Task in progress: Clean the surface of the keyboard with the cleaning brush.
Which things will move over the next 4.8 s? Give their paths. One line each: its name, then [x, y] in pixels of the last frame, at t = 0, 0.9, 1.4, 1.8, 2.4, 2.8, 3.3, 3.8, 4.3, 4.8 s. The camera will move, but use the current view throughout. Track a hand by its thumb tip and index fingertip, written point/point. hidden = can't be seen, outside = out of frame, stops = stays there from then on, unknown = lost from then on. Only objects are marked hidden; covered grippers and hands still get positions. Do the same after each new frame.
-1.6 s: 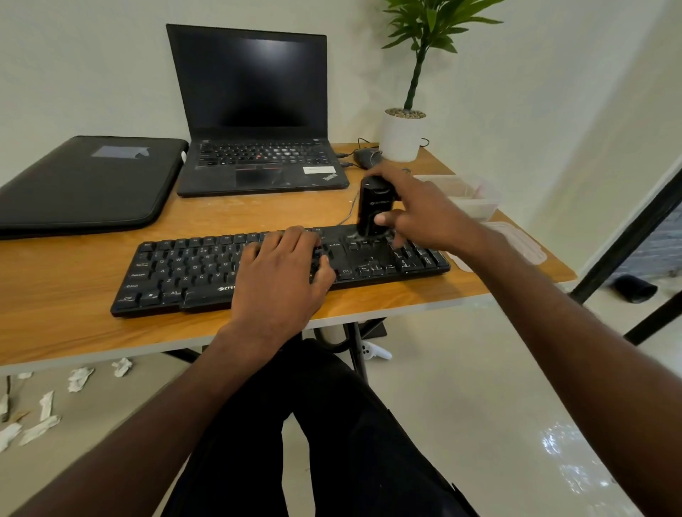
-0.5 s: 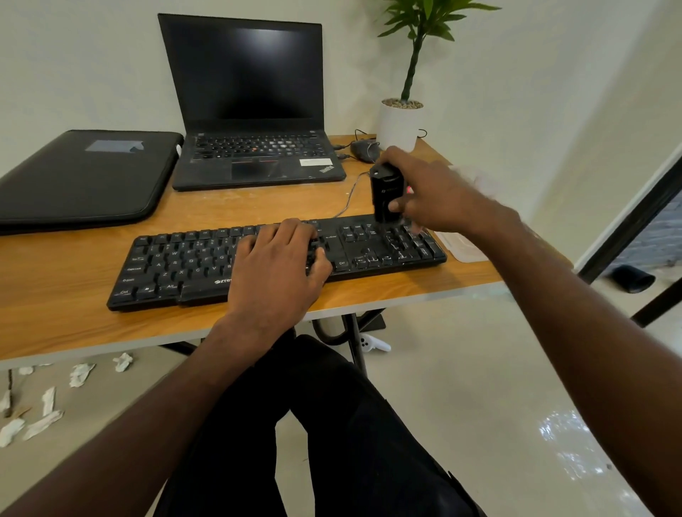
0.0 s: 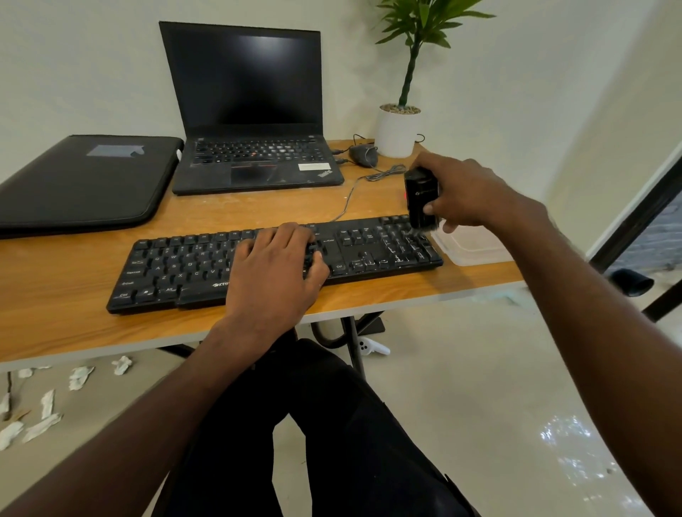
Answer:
black cleaning brush: [422, 198] [422, 194] [434, 208] [417, 210] [390, 194] [395, 203] [405, 224] [398, 218] [373, 234] [373, 231]
left hand: [314, 254]/[304, 241] [314, 256]/[305, 243] [314, 255]/[304, 241] [315, 256]/[305, 243] [314, 256]/[305, 243] [318, 256]/[309, 243] [347, 268]/[315, 240] [354, 274]/[315, 234] stops
right hand: [430, 204]/[414, 174] [431, 205]/[432, 180] [426, 207]/[442, 193] [412, 209]/[418, 195] [390, 206]/[384, 164] [393, 208]/[388, 173] [403, 232]/[386, 182] [403, 241]/[382, 180] [384, 246]/[357, 192] [377, 245]/[356, 192]

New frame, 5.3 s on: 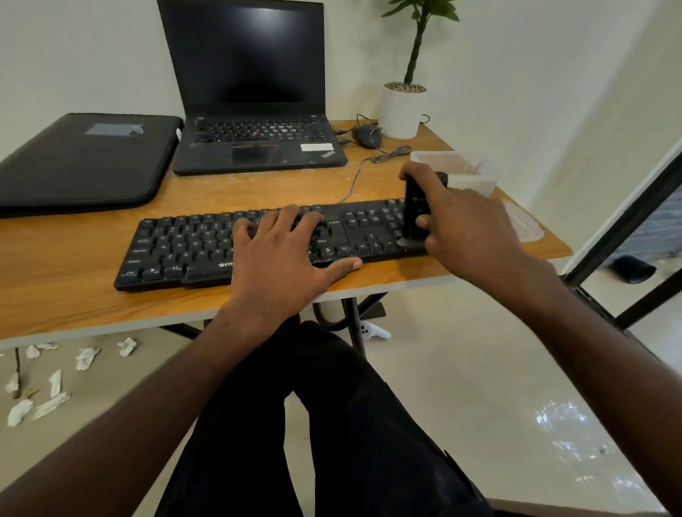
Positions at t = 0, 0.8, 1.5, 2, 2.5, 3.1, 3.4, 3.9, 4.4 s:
black cleaning brush: [418, 207] [410, 204] [443, 195] [447, 193] [447, 210] [438, 189] [373, 168] [393, 196] [411, 197]
right hand: [423, 221]/[406, 165] [423, 221]/[400, 175] [446, 210]/[436, 158] [455, 211]/[445, 160] [457, 219]/[433, 178] [439, 202]/[439, 148] [373, 184]/[358, 137] [404, 195]/[368, 175] [414, 200]/[395, 162]

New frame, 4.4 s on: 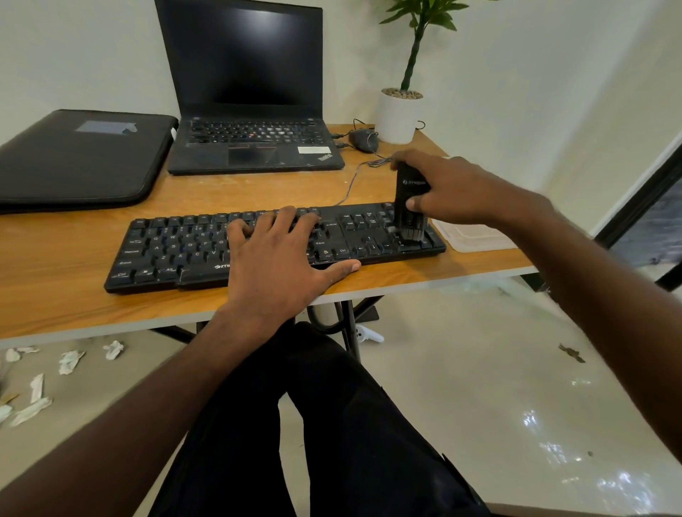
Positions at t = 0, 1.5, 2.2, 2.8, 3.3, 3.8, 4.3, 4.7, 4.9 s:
black cleaning brush: [410, 199] [433, 210] [431, 176] [430, 209] [318, 202] [315, 224] [320, 198] [321, 211] [335, 219]
left hand: [358, 258]/[315, 218] [357, 258]/[316, 218] [357, 258]/[315, 219] [356, 257]/[311, 218] [217, 279]/[191, 189] [186, 302]/[165, 203] stops
right hand: [413, 202]/[394, 164] [438, 210]/[417, 177] [431, 180]/[426, 139] [424, 211]/[426, 165] [319, 214]/[319, 153] [331, 230]/[296, 175] [323, 215]/[301, 154] [339, 229]/[311, 182] [339, 234]/[317, 185]

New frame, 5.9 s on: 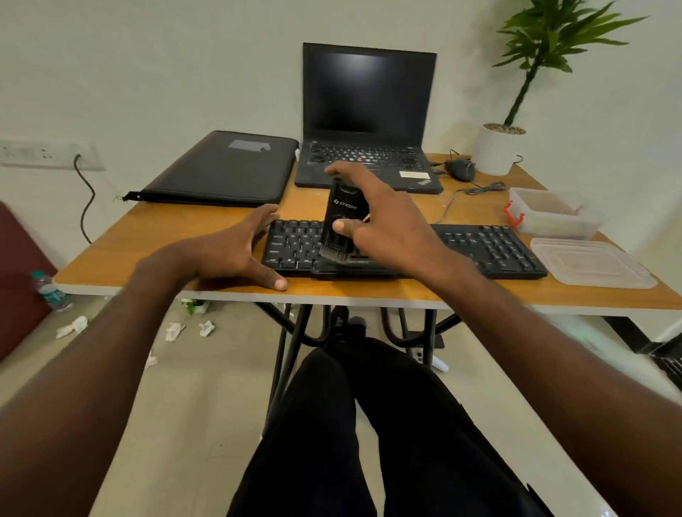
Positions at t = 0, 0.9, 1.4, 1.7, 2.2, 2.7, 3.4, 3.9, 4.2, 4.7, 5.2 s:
black cleaning brush: [342, 219] [273, 226] [264, 229] [272, 230] [289, 229] [312, 217] [318, 221] [345, 229] [382, 230] [403, 233] [412, 237]
left hand: [286, 292]/[283, 208] [281, 287]/[279, 211] [280, 290]/[280, 220] [280, 289]/[280, 219] [280, 290]/[279, 212] [281, 287]/[278, 212] [284, 284]/[289, 205] [305, 287]/[304, 208] [317, 284]/[313, 214] [329, 290]/[316, 214] [362, 292]/[346, 225]
right hand: [338, 222]/[333, 166] [273, 224]/[245, 184] [254, 226]/[233, 183] [258, 223]/[238, 178] [287, 228]/[259, 184] [314, 226]/[283, 188] [319, 227]/[300, 181] [345, 232]/[320, 187] [385, 227]/[358, 193] [400, 231]/[372, 199] [414, 238]/[387, 195]

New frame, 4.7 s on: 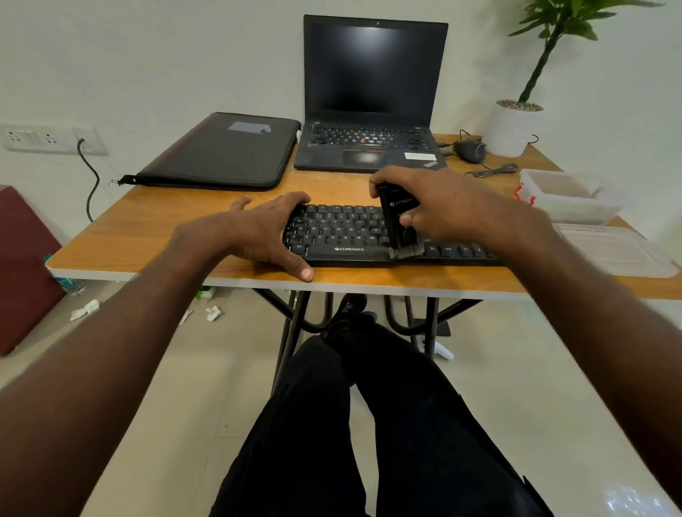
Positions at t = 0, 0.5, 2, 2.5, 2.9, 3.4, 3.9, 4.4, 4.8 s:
black cleaning brush: [399, 216] [407, 221] [422, 214] [471, 217] [486, 219] [536, 205] [545, 206] [570, 219] [570, 223]
left hand: [319, 276]/[310, 198] [355, 279]/[341, 209] [423, 253]/[394, 222] [414, 260]/[406, 233] [410, 258]/[407, 237] [437, 244]/[420, 228] [459, 256]/[455, 239] [461, 261]/[454, 243] [465, 264]/[455, 244]
right hand: [396, 215]/[365, 180] [410, 222]/[381, 176] [431, 221]/[420, 165] [480, 225]/[460, 177] [492, 229]/[474, 181] [526, 217]/[532, 161] [527, 212]/[547, 165] [570, 225]/[573, 179] [566, 220]/[568, 174]

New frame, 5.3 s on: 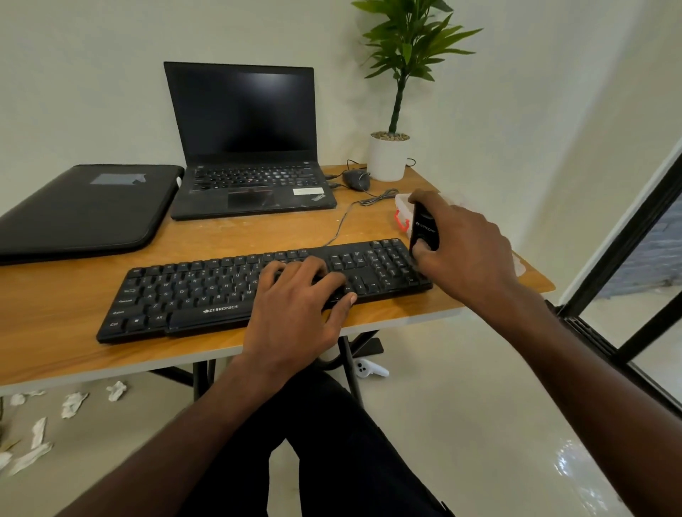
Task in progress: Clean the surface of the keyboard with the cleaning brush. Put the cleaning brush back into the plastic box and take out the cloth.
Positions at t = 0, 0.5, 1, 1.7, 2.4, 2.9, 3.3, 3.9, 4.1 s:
black cleaning brush: [423, 231] [408, 237] [384, 235] [384, 250] [371, 232] [483, 245] [477, 261] stops
left hand: [348, 297]/[336, 281] [345, 294]/[335, 282] [340, 280]/[331, 258] [366, 266]/[363, 249] [360, 240]/[345, 207] [452, 269]/[439, 240] [450, 287]/[443, 269] [420, 228]/[413, 205] [417, 227]/[413, 206]
right hand: [420, 241]/[415, 193] [397, 240]/[398, 199] [386, 235]/[383, 234] [379, 235]/[371, 240] [381, 232]/[392, 216] [498, 237]/[496, 238] [498, 251]/[497, 254] [431, 205]/[427, 204] [428, 215]/[424, 210]

